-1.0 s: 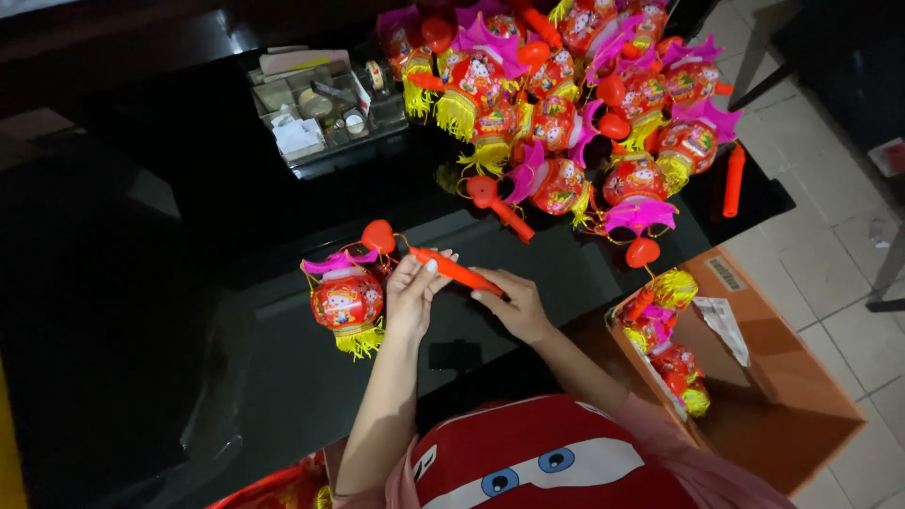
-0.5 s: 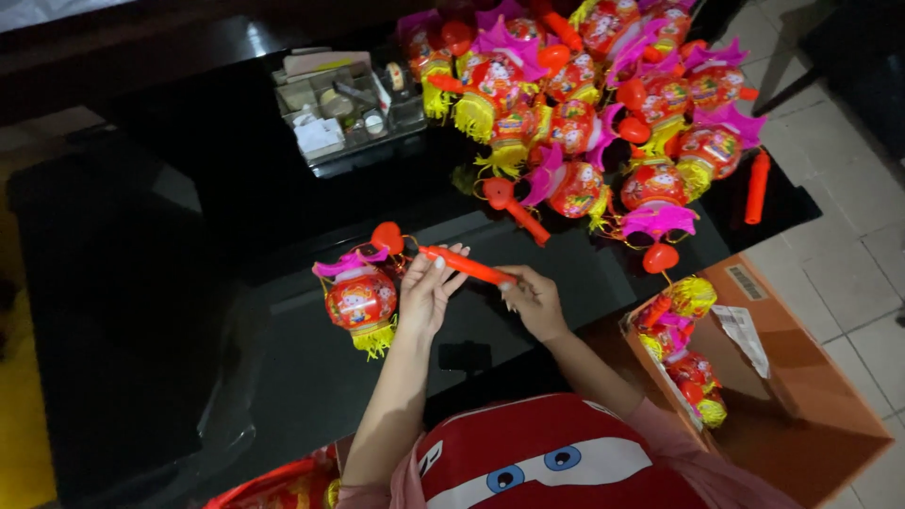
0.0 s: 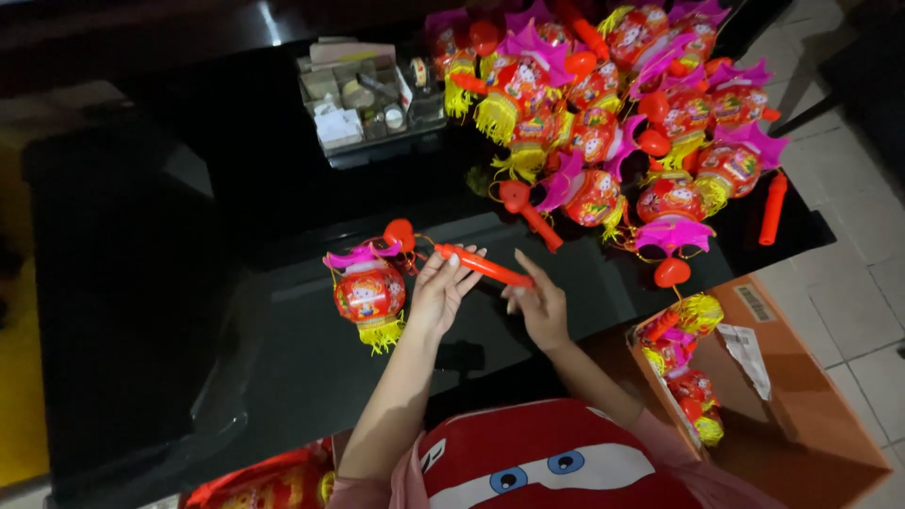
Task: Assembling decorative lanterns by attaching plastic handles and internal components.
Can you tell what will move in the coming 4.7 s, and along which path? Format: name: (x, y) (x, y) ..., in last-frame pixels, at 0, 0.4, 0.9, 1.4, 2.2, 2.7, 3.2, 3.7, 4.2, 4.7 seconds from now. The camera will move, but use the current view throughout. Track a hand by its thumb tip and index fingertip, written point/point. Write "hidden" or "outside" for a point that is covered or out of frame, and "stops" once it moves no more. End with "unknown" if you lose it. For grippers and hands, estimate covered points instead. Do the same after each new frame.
red plastic handle tube: (491, 269) (484, 267) (483, 267) (479, 268) (452, 298) (449, 287) (497, 213) (470, 273) (470, 268) (484, 234)
small red handle cap: (444, 250) (441, 244) (440, 243) (437, 241) (432, 238) (440, 240) (455, 244) (445, 241) (441, 239) (427, 235)
blue and white battery: hidden hidden hidden hidden (435, 259) (441, 266) (449, 277) (457, 267) (456, 259) (468, 226)
left hand: (456, 257)/(461, 245) (452, 252)/(457, 239) (450, 251)/(456, 237) (448, 252)/(455, 239) (428, 243)/(445, 238) (437, 244)/(454, 243) (449, 243)/(462, 251) (447, 247)/(458, 239) (446, 248)/(454, 239) (428, 241)/(436, 237)
right hand: (517, 284)/(515, 261) (508, 287)/(514, 256) (503, 287)/(509, 261) (496, 290)/(503, 266) (464, 323)/(451, 321) (445, 295)/(440, 273) (522, 192)/(507, 185) (453, 281)/(460, 249) (455, 270)/(458, 253) (475, 234)/(483, 228)

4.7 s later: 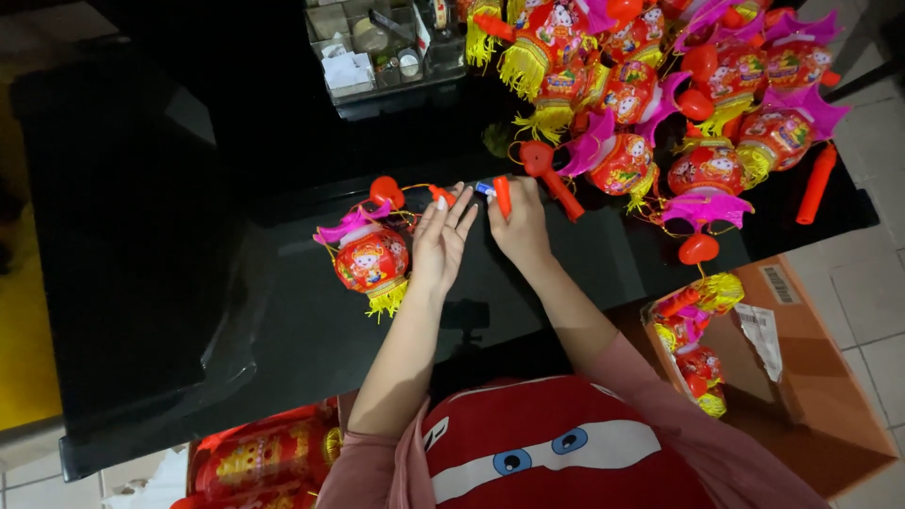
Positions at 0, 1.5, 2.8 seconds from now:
red plastic handle tube: (502, 197) (484, 233) (485, 229)
right hand: (492, 197)/(500, 190) (497, 253)/(502, 237) (492, 250)/(502, 232)

